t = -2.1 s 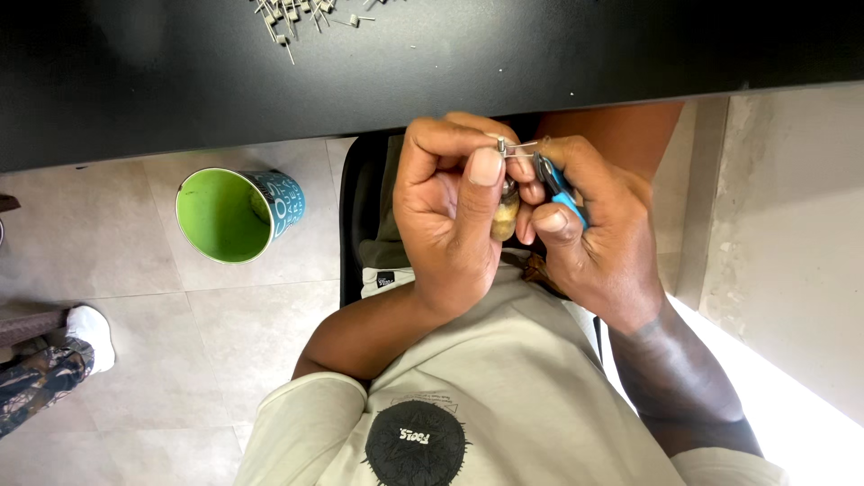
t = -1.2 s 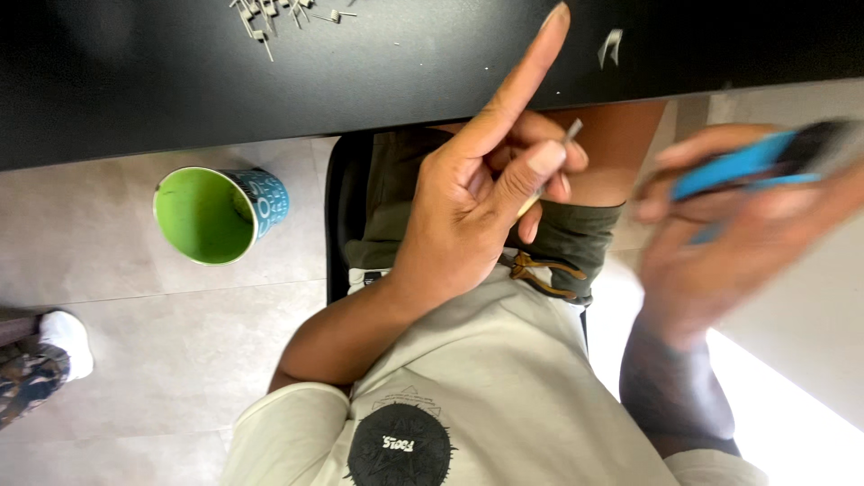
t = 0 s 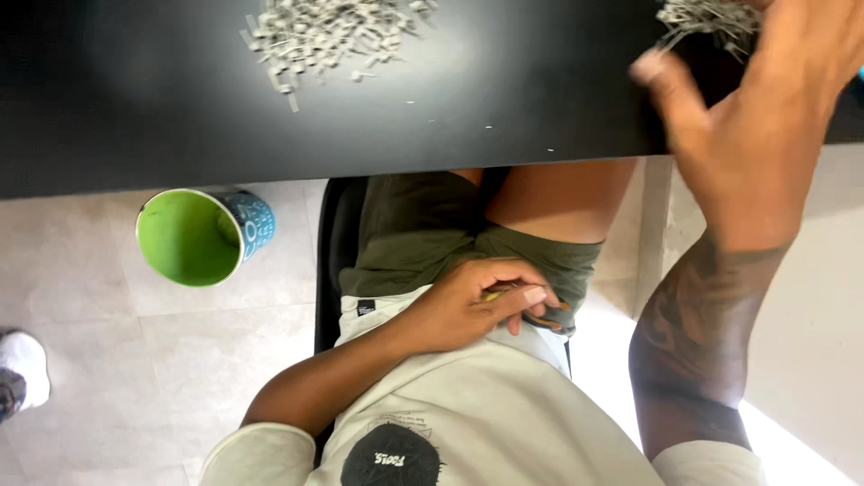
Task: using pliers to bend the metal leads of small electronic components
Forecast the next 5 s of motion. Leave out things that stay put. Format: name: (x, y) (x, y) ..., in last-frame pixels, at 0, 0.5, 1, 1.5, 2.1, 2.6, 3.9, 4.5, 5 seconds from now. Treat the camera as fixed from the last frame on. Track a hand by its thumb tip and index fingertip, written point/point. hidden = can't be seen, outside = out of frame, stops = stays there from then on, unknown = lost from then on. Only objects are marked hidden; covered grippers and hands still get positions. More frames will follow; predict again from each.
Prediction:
yellow-handled screwdriver: (494, 293) (473, 304) (436, 268) (451, 279) (407, 271) (395, 270) (411, 277) (406, 276) (403, 285)
black and yellow pliers: (545, 316) (545, 316) (545, 316) (545, 316) (549, 270) (482, 289) (501, 296) (503, 291) (504, 314)
small gray component with leads: (356, 76) (443, 159) (520, 234) (494, 251) (444, 244) (431, 247) (454, 258) (454, 252) (456, 271)
left hand: (539, 291)/(554, 306) (518, 301)/(535, 307) (471, 277)/(487, 214) (481, 286)/(488, 251) (433, 272)/(438, 253) (417, 266)/(424, 255) (423, 266)/(435, 264) (424, 261)/(431, 268) (433, 268)/(440, 289)
right hand: (647, 51)/outside (349, 61)/(367, 70) (508, 242)/(533, 225) (515, 285)/(546, 263) (546, 281)/(526, 251) (452, 290)/(453, 257) (462, 295)/(461, 272) (467, 293)/(466, 270) (468, 309)/(470, 277)

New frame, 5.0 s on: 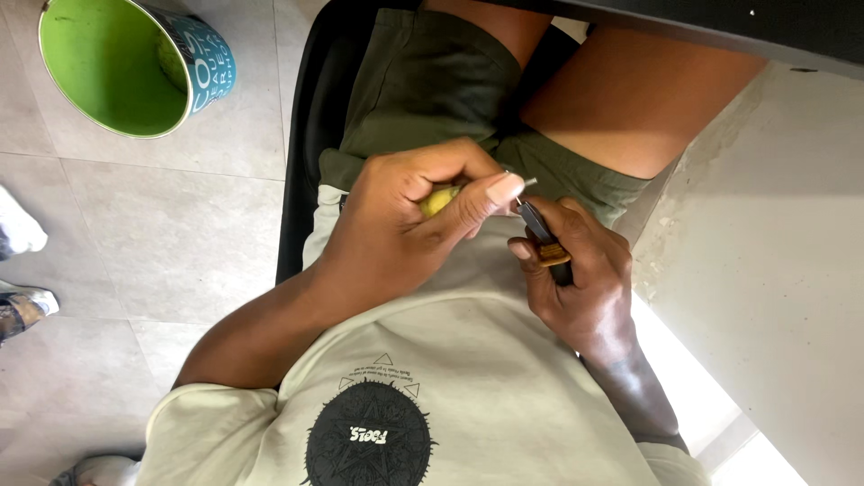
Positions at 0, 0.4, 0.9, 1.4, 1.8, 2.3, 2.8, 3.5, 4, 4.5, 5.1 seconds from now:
yellow-handled screwdriver: (452, 198) (512, 360) (492, 382) (509, 275) (522, 189) (491, 189) (513, 213) (524, 194) (516, 207) (494, 215) (448, 220)
black and yellow pliers: (551, 252) (606, 332) (637, 333) (698, 274) (581, 256) (588, 247) (613, 247) (613, 243) (621, 241) (583, 243) (542, 244)
small gray component with leads: (517, 189) (512, 264) (505, 384) (519, 263) (529, 179) (535, 174) (543, 188) (539, 174) (523, 176) (489, 213) (449, 219)
left hand: (510, 183)/(502, 214) (507, 343)/(499, 371) (521, 374)/(460, 412) (548, 302)/(550, 325) (528, 183)/(527, 203) (531, 175)/(520, 205) (541, 164)/(529, 233) (532, 163)/(535, 182) (520, 196)/(521, 171) (481, 212)/(497, 206) (439, 212)/(453, 213)
right hand: (516, 241)/(523, 198) (568, 319)/(544, 284) (577, 295)/(543, 299) (618, 258)/(640, 228) (529, 238)/(537, 188) (532, 229)/(538, 196) (554, 224)/(554, 192) (565, 211)/(564, 189) (598, 201)/(564, 180) (591, 183)/(543, 177) (541, 211)/(500, 178)

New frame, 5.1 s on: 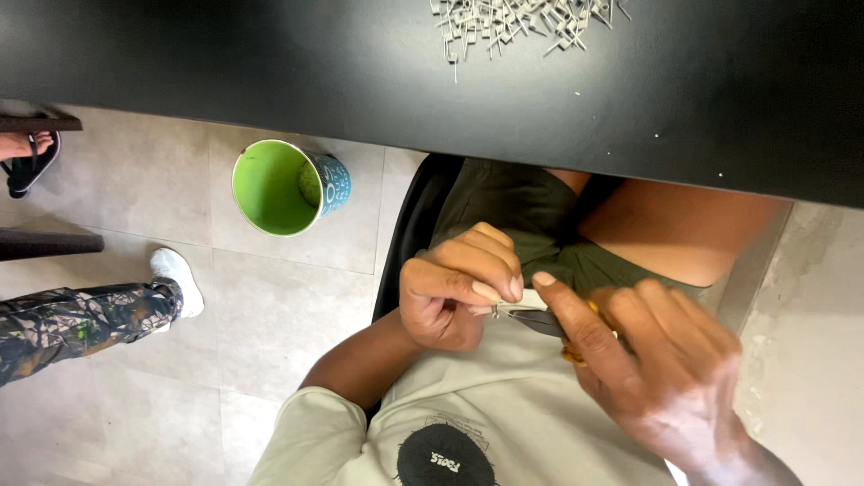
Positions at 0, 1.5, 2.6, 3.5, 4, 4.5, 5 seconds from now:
yellow-handled screwdriver: (491, 309) (493, 330) (477, 349) (465, 309) (473, 287) (475, 291) (492, 280)
black and yellow pliers: (570, 335) (581, 356) (563, 374) (671, 409) (556, 332) (549, 329) (546, 336)
small gray component with leads: (494, 309) (497, 324) (488, 337) (506, 288) (511, 274) stops
left hand: (483, 301)/(497, 304) (499, 327)/(487, 321) (473, 330)/(475, 334) (507, 293)/(502, 302) (524, 261)/(499, 282) (521, 265)/(498, 277) (518, 265)/(496, 273)
right hand: (586, 311)/(546, 277) (601, 323)/(557, 297) (569, 342)/(531, 315) (624, 356)/(630, 339) (528, 334)/(531, 293) (520, 329)/(525, 293) (519, 329)/(534, 292)

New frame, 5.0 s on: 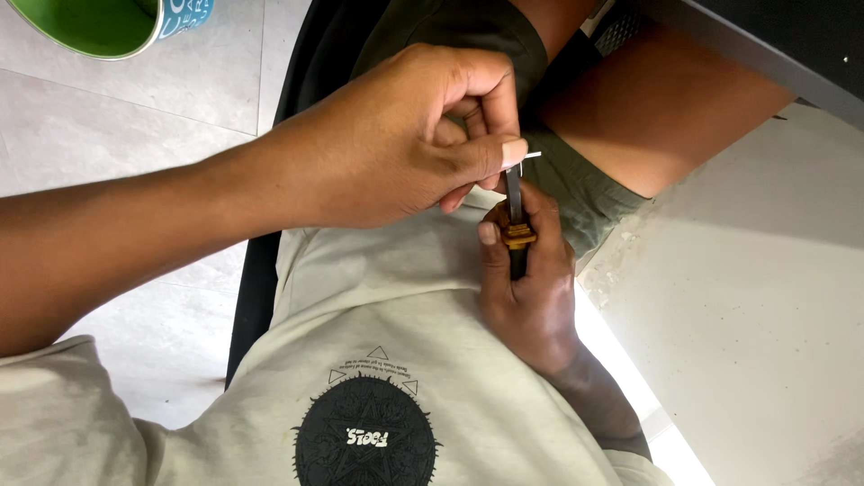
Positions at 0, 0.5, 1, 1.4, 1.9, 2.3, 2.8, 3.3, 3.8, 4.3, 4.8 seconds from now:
yellow-handled screwdriver: (489, 167) (492, 173) (574, 171) (566, 189) (560, 203) (542, 200) (520, 196) (526, 206) (614, 177) (628, 232) (541, 167)
black and yellow pliers: (517, 235) (520, 241) (660, 261) (771, 295) outside outside outside outside outside (800, 281) (605, 226)
small gray component with leads: (516, 163) (507, 174) (736, 63) outside outside outside outside outside outside hidden hidden
small gray component with leads: hidden hidden hidden hidden hidden hidden hidden hidden hidden (711, 227) (621, 142)
left hand: (528, 150)/(498, 157) (523, 165)/(482, 172) (650, 178)/(614, 200) outside (602, 214)/(573, 228) (563, 212)/(529, 221) (566, 208)/(536, 219) (575, 220)/(550, 231) (660, 206)/(707, 173) (679, 273)/(737, 214) (592, 184)/(613, 150)
right hand: (489, 226)/(505, 182) (490, 235)/(497, 187) (626, 269)/(632, 206) (747, 299)/(752, 233) outside outside unknown

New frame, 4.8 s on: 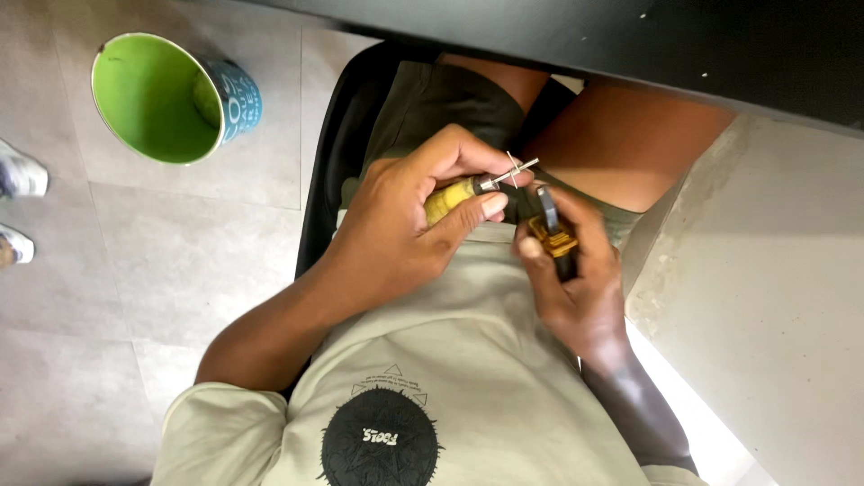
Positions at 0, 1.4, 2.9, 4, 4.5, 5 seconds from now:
yellow-handled screwdriver: (462, 194) (476, 198) (526, 339) (553, 206) (513, 215) (516, 239)
black and yellow pliers: (553, 238) (540, 232) (594, 319) (583, 264) (583, 263) (600, 261)
small gray component with leads: (514, 169) (513, 181) hidden (556, 198) (557, 196) (552, 212)
left hand: (501, 201)/(512, 175) (494, 180)/(500, 186) (519, 324)/(526, 340) (560, 197)/(555, 221) (560, 199)/(545, 221) (558, 188)/(537, 254)
right hand: (530, 241)/(541, 195) (505, 224)/(505, 204) (580, 310)/(545, 285) (554, 249)/(553, 212) (546, 245)/(548, 216) (556, 237)/(559, 220)

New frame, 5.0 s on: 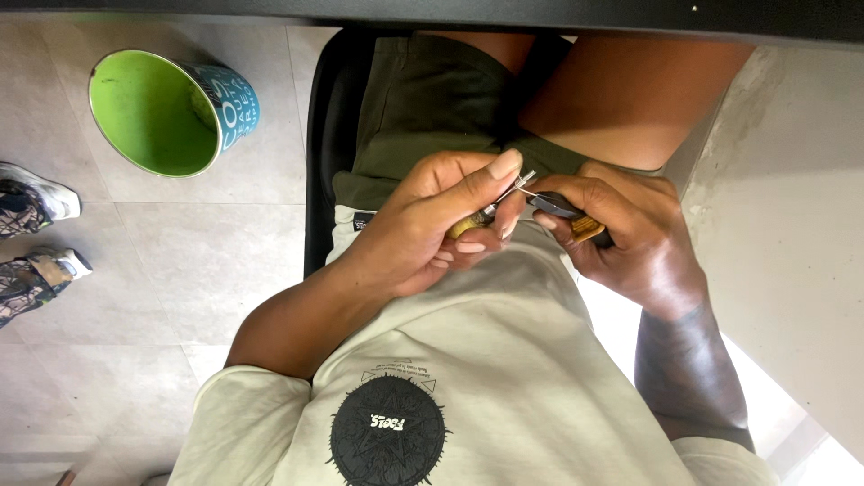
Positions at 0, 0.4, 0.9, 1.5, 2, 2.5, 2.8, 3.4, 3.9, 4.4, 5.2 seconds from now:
yellow-handled screwdriver: (475, 219) (494, 200) (495, 198) (458, 215) (384, 231) (413, 244) (418, 245) (423, 255) (422, 260) (427, 253) (400, 257)
black and yellow pliers: (583, 227) (581, 232) (585, 218) (547, 235) (495, 249) (518, 225) (521, 230) (522, 235) (525, 252) (504, 263) (486, 269)
small gray component with leads: (520, 182) (517, 180) (508, 158) (462, 210) (393, 226) (414, 242) (418, 244) (422, 255) (420, 252) (428, 242) (404, 250)
left hand: (511, 158)/(501, 231) (508, 164)/(507, 226) (496, 182)/(503, 157) (438, 209)/(452, 194) (365, 218)/(381, 223) (401, 227)/(415, 234) (413, 227)/(418, 236) (417, 238)/(422, 242) (424, 250)/(417, 246) (410, 240)/(414, 247) (395, 229)/(390, 242)
right hand: (535, 207)/(535, 188) (547, 205)/(547, 192) (590, 187)/(557, 181) (590, 168)/(523, 175) (521, 215)/(460, 181) (528, 165)/(465, 162) (519, 189)/(466, 166) (505, 197)/(462, 173) (570, 218)/(505, 189) (534, 232)/(474, 198) (520, 239)/(457, 203)

